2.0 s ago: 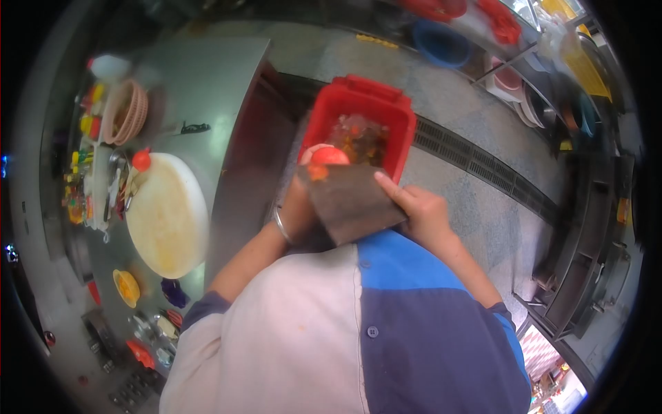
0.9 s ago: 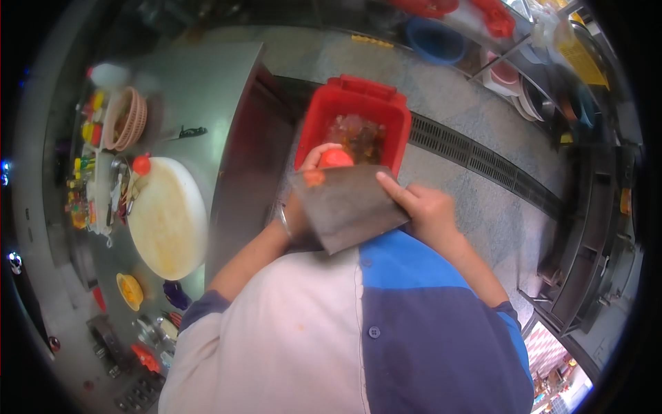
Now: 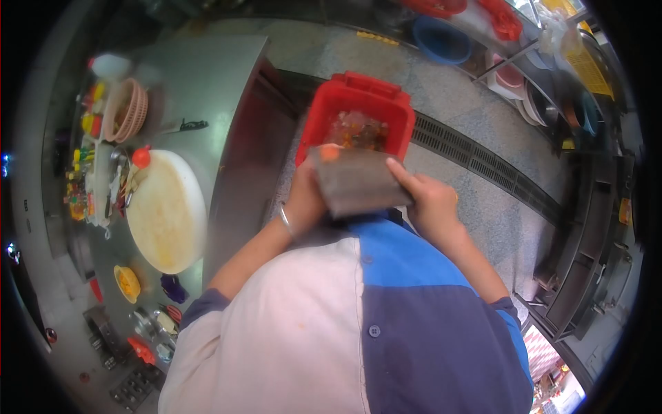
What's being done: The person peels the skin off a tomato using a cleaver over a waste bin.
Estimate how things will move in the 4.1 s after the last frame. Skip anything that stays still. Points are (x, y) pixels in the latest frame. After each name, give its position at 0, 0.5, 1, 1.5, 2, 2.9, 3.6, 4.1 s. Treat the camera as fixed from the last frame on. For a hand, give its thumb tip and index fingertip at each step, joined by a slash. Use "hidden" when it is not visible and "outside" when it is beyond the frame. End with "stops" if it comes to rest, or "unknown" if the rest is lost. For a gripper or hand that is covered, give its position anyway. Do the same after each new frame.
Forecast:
red tomato: (329, 162) (345, 161) (340, 164) (338, 168) (333, 170) (338, 164) (336, 170) (336, 163)
steel cleaver: (361, 182) (349, 202) (349, 207) (349, 212) (370, 187) (382, 165) (371, 164) (347, 208)
left hand: (347, 177)/(342, 152) (347, 169)/(346, 146) (344, 175)/(342, 147) (350, 180)/(341, 152) (355, 187)/(339, 149) (356, 178)/(340, 144) (355, 188)/(339, 148) (341, 169)/(332, 141)
right hand: (407, 195)/(388, 165) (405, 202)/(383, 172) (406, 210)/(384, 178) (407, 211)/(384, 181) (412, 201)/(395, 172) (420, 196)/(406, 165) (411, 204)/(397, 172) (401, 212)/(382, 177)

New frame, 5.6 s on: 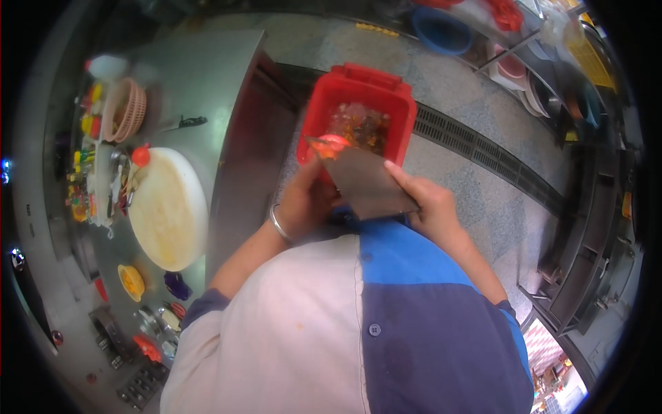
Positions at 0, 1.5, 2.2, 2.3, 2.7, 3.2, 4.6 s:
red tomato: (331, 153) (280, 135) (297, 143) (301, 145) (305, 149) stops
steel cleaver: (365, 181) (322, 160) (321, 180) (298, 189) (301, 192) stops
left hand: (325, 157)/(344, 144) (292, 153)/(297, 120) (307, 165)/(310, 131) (306, 169)/(314, 132) (311, 167)/(313, 137) (312, 161)/(315, 133) (311, 174)/(311, 132)
right hand: (403, 202)/(387, 165) (352, 196)/(345, 155) (369, 208)/(355, 167) (363, 213)/(340, 172) (356, 215)/(338, 171) (359, 213)/(342, 174) (362, 209)/(342, 169)

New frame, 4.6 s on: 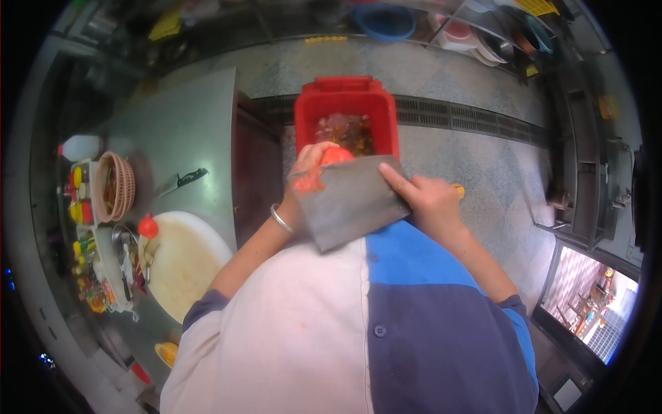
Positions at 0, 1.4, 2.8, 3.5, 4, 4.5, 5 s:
steel cleaver: (350, 200) (379, 172) (371, 173) (349, 203) (351, 201) (357, 201) (363, 190)
left hand: (348, 184)/(334, 144) (353, 179)/(344, 148) (345, 173)/(334, 139) (350, 176)/(343, 144) (346, 171)/(341, 142) stops
right hand: (406, 197)/(382, 167) (408, 196)/(400, 163) (412, 194)/(396, 164) (406, 205)/(383, 173) (408, 202)/(383, 171) (412, 201)/(386, 172) (413, 199)/(392, 170)

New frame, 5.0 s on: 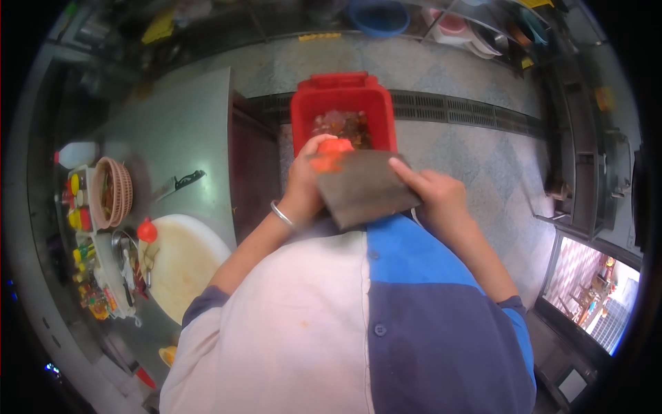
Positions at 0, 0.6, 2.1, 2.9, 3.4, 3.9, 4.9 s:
steel cleaver: (363, 186) (348, 201) (351, 199) (351, 204) (354, 198) (349, 206) (345, 202)
left hand: (347, 163)/(336, 137) (342, 165)/(336, 140) (343, 171)/(329, 132) (341, 178)/(324, 138) (340, 172)/(330, 139) (345, 177)/(336, 143) (338, 176)/(325, 138)
right hand: (415, 194)/(392, 165) (408, 199)/(384, 170) (405, 204)/(385, 170) (401, 209)/(383, 173) (404, 202)/(388, 165) (409, 204)/(383, 174) (401, 201)/(380, 169)

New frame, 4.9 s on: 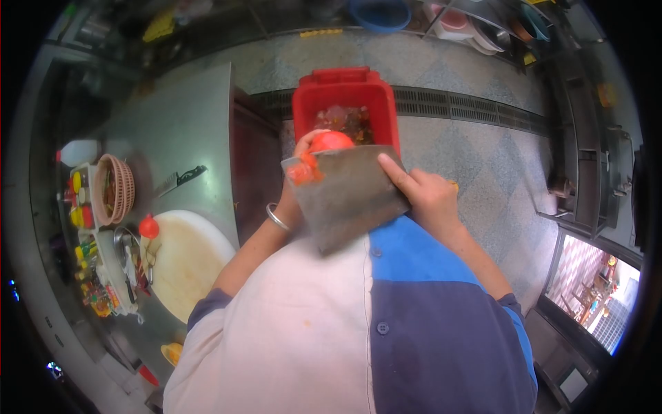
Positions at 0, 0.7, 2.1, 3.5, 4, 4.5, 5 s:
red tomato: (331, 148) (328, 152) (289, 175) (336, 149) (343, 157) (345, 158) (351, 149)
steel cleaver: (346, 195) (380, 150) (295, 223) (364, 187) (385, 158) (380, 147) (394, 134)
left hand: (339, 168)/(326, 131) (341, 179)/(322, 126) (290, 189)/(288, 154) (352, 164)/(343, 142) (367, 164)/(341, 135) (368, 167)/(338, 135) (366, 162)/(339, 126)
right hand: (403, 193)/(381, 160) (416, 178)/(402, 147) (352, 225)/(325, 192) (409, 177)/(390, 145) (426, 165)/(406, 139) (422, 156)/(402, 132) (429, 154)/(410, 126)

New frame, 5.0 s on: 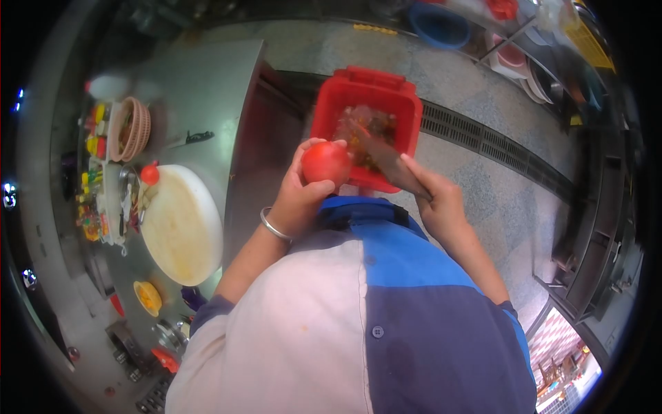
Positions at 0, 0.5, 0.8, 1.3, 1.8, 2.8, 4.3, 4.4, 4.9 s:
red tomato: (326, 165) (336, 160) (326, 167) (342, 165) (338, 171) (335, 166) stops
steel cleaver: (385, 159) (340, 207) (368, 170) (351, 209) (346, 215) (386, 173) (369, 194) (355, 209) (374, 195)
left hand: (333, 183)/(325, 137) (307, 162)/(333, 140) (346, 176)/(334, 142) (352, 198)/(346, 147) (325, 192)/(338, 153) (349, 177)/(340, 147) (343, 178)/(341, 146) (349, 183)/(344, 147) (351, 184)/(339, 147)
right hand: (416, 191)/(403, 157) (398, 208)/(379, 172) (413, 193)/(395, 158) (409, 205)/(386, 174) (407, 212)/(381, 183) (424, 199)/(408, 169) (418, 204)/(399, 172) (411, 209)/(390, 175) (419, 203)/(401, 172)

